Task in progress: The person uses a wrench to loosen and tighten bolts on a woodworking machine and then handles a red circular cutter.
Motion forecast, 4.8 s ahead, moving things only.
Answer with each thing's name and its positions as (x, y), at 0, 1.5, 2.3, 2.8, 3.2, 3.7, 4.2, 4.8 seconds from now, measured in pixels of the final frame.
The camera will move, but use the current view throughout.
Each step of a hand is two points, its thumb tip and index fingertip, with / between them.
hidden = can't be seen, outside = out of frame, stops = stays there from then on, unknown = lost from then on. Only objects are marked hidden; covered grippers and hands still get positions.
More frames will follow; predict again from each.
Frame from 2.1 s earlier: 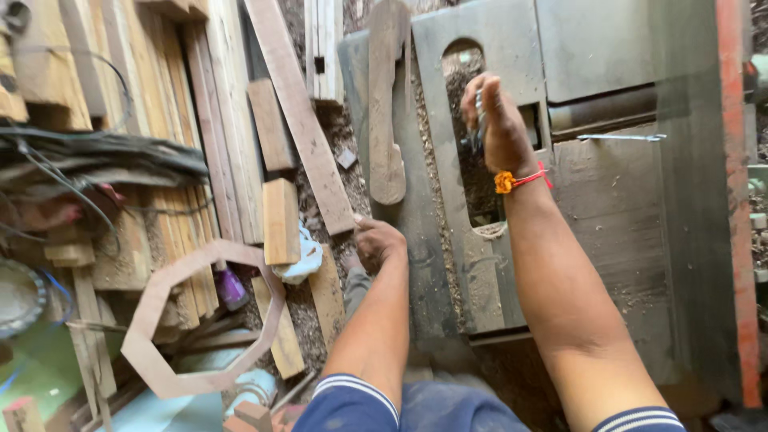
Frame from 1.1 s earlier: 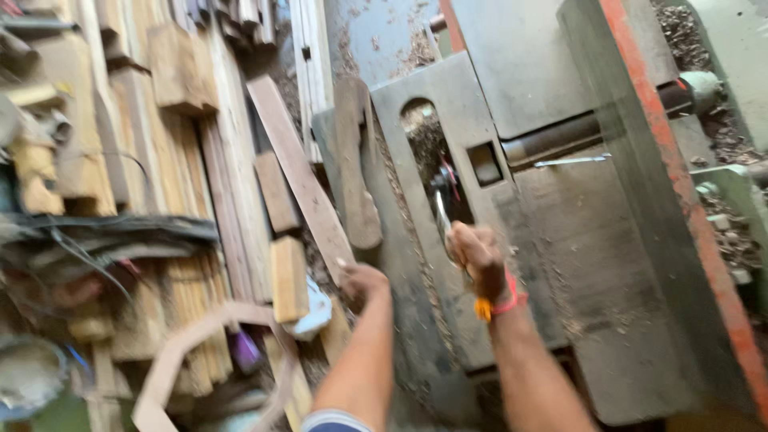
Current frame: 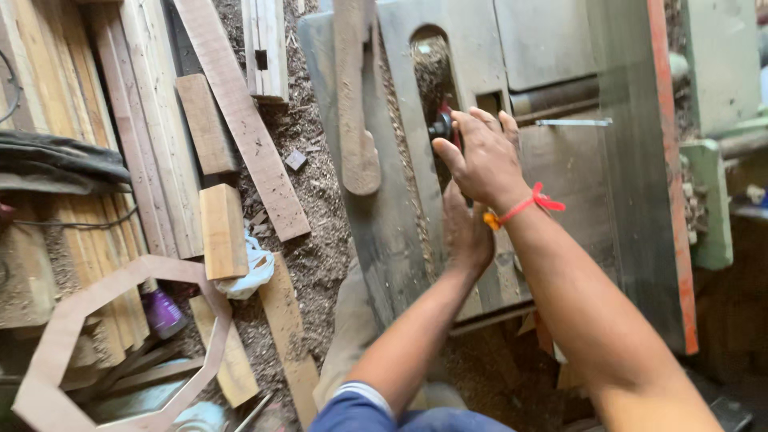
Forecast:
red circular toothed cutter: (451, 120) hidden hidden hidden hidden (447, 114) (450, 121) (433, 119)
left hand: (481, 203)/(467, 179) (466, 139)/(470, 130) (465, 140)/(471, 132) (467, 142)/(474, 136) (467, 144)/(475, 138) (464, 143)/(473, 138) (451, 143)/(459, 141) (455, 152)/(467, 148)
right hand: (441, 147)/(458, 121) (396, 134)/(428, 126) (405, 125)/(435, 131) (407, 126)/(435, 125) (412, 121)/(435, 132) (446, 128)/(467, 111) (462, 134)/(473, 142) (440, 133)/(449, 146)

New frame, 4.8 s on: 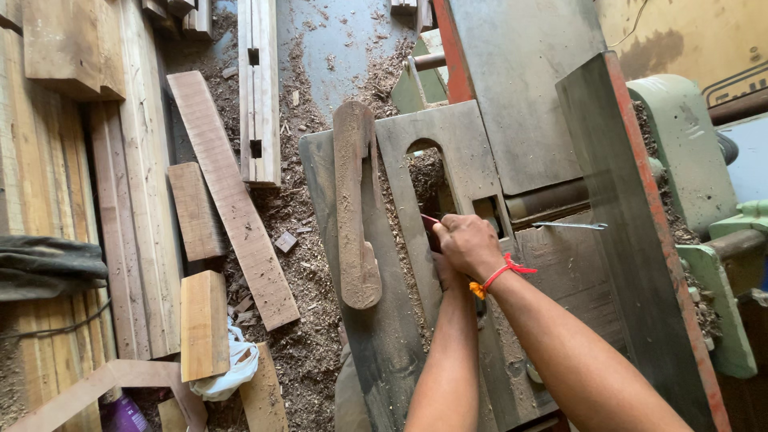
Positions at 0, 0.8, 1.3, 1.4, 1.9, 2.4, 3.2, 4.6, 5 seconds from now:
red circular toothed cutter: (433, 222) (541, 260) (521, 393) (501, 400) (488, 414) stops
left hand: (446, 233)/(457, 228) (427, 224)/(429, 222) (439, 213)/(441, 219) (432, 217)/(438, 222) (405, 236)/(406, 230) (406, 237)/(409, 219) (403, 233)/(403, 225) (408, 224)/(414, 211) (406, 223)/(404, 214)
right hand: (436, 226)/(445, 237) (565, 275)/(560, 289) (539, 414)/(526, 431) (517, 417)/outside (592, 386)/(593, 396) (658, 360)/(680, 353) (679, 365)/(697, 354) (679, 356)/(691, 347) (676, 347)/(685, 341)

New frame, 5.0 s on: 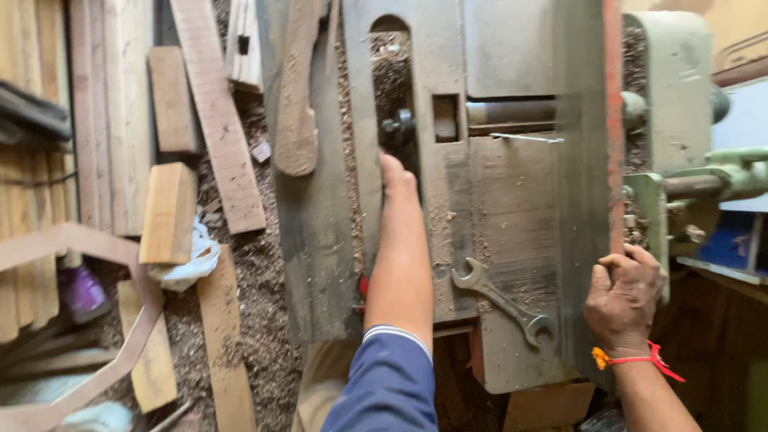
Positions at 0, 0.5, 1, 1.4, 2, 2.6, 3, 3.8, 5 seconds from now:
large open-ended wrench: (504, 302) (504, 302) (504, 302) (504, 302) (504, 302) (504, 302) (492, 287) (424, 158) (402, 9)
left hand: (369, 136)/(372, 132) (369, 137)/(378, 127) (371, 139)/(377, 138) (372, 141)/(378, 141) (371, 140)/(382, 136) (283, 161)/(267, 165) (252, 158)/(261, 181) (255, 156)/(259, 180) (256, 166)/(265, 194)
right hand: (598, 268)/(607, 262) (602, 274)/(611, 264) (602, 276)/(612, 267) (604, 275)/(613, 267) (602, 272)/(609, 267) (542, 274)/(564, 266) (448, 273)/(474, 246) (446, 172)/(448, 176) (403, 9)/(400, 12)

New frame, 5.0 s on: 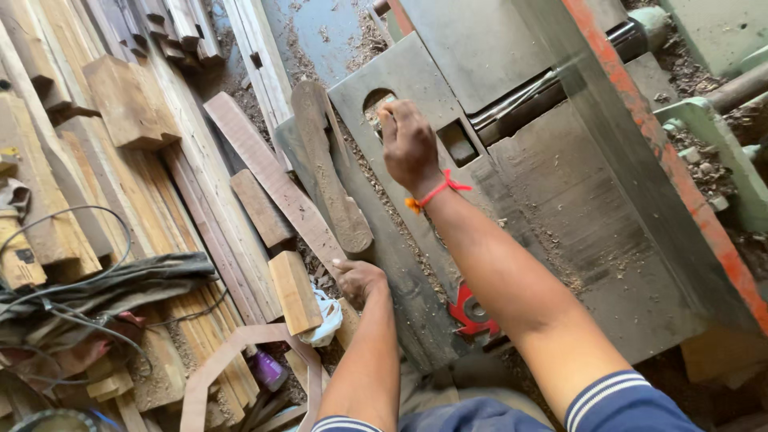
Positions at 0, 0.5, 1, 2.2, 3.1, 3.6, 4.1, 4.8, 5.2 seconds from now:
large open-ended wrench: (384, 118) hidden hidden (543, 246) stops
long rounded wooden insert plate: (326, 167) (326, 167) (326, 167) (326, 167) (326, 167) (326, 166) (314, 173) (406, 165) (424, 189)
right hand: (385, 112)/(384, 112) (361, 52)/(367, 76) unknown

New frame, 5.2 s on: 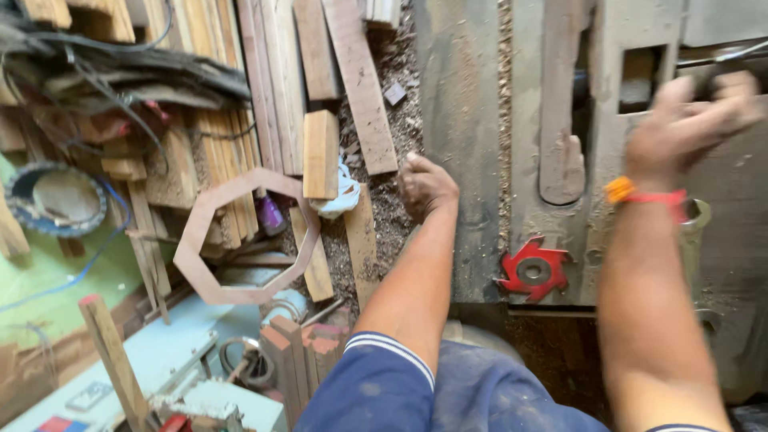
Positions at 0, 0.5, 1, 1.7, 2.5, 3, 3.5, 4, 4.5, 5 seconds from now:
large open-ended wrench: (694, 258) (694, 258) (697, 261) (543, 319) (456, 411) outside outside outside outside outside
small thin silver wrench: (738, 53) (758, 97) (697, 240) (588, 288) hidden hidden hidden hidden hidden hidden
red circular toothed cutter: (533, 270) (533, 270) (533, 270) (533, 270) (576, 271) (591, 284) (582, 294) (650, 216) (505, 322) outside
left hand: (412, 155)/(422, 171) (409, 155)/(418, 173) (412, 158)/(417, 173) (533, 261)/(493, 207) (487, 364)/(499, 352) (475, 421)/(479, 405) (471, 431)/(478, 419) (428, 427)/(439, 429) outside/(429, 429) outside
right hand: (608, 104)/(626, 97) (688, 83)/(702, 84) (677, 262)/(713, 268) (604, 256)/(594, 256) (567, 305)/(591, 274) (577, 318)/(587, 296) (565, 336)/(579, 312) (661, 254)/(649, 240) (544, 361)/(515, 330) outside

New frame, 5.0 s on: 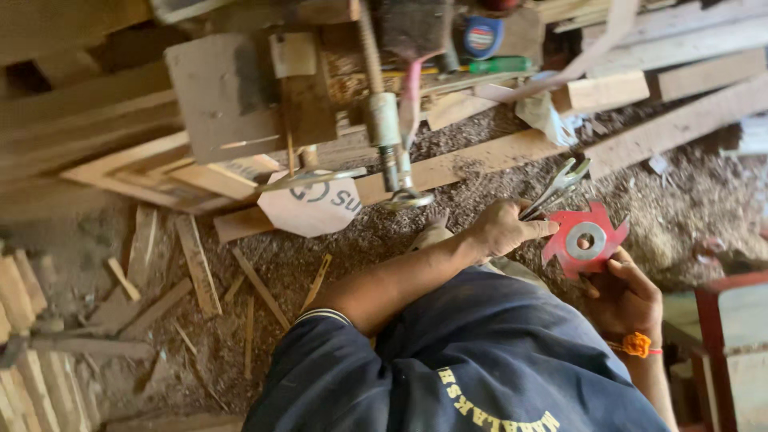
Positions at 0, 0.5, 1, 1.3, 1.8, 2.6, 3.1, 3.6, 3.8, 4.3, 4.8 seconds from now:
large open-ended wrench: (546, 198) (355, 152) (254, 96) (241, 81) (271, 85) (305, 86) (309, 103) (429, 215) (317, 145) hidden hidden
red circular toothed cutter: (586, 241) (417, 147) (299, 74) (294, 77) (302, 81) (301, 73) (301, 85) (450, 194) (506, 206) (580, 296) (529, 397)
left hand: (556, 229)/(540, 231) (375, 144)/(384, 155) (274, 76)/(275, 83) (261, 82)/(247, 96) (282, 87)/(278, 65) (318, 106)/(301, 83) (314, 121)/(304, 107) (446, 235)/(426, 206) (393, 168)/(375, 144) (323, 95)/(312, 69) (497, 193)/(504, 179)
right hand: (616, 262)/(595, 238) (548, 185)/(514, 159) (565, 196)/(538, 189) (584, 191)/(559, 185) (589, 191)/(564, 187) (547, 183)/(527, 181) (503, 178)/(483, 181) (466, 185)/(451, 197) (535, 196)/(513, 199) (610, 304)/(588, 290) (536, 422)/(533, 405)

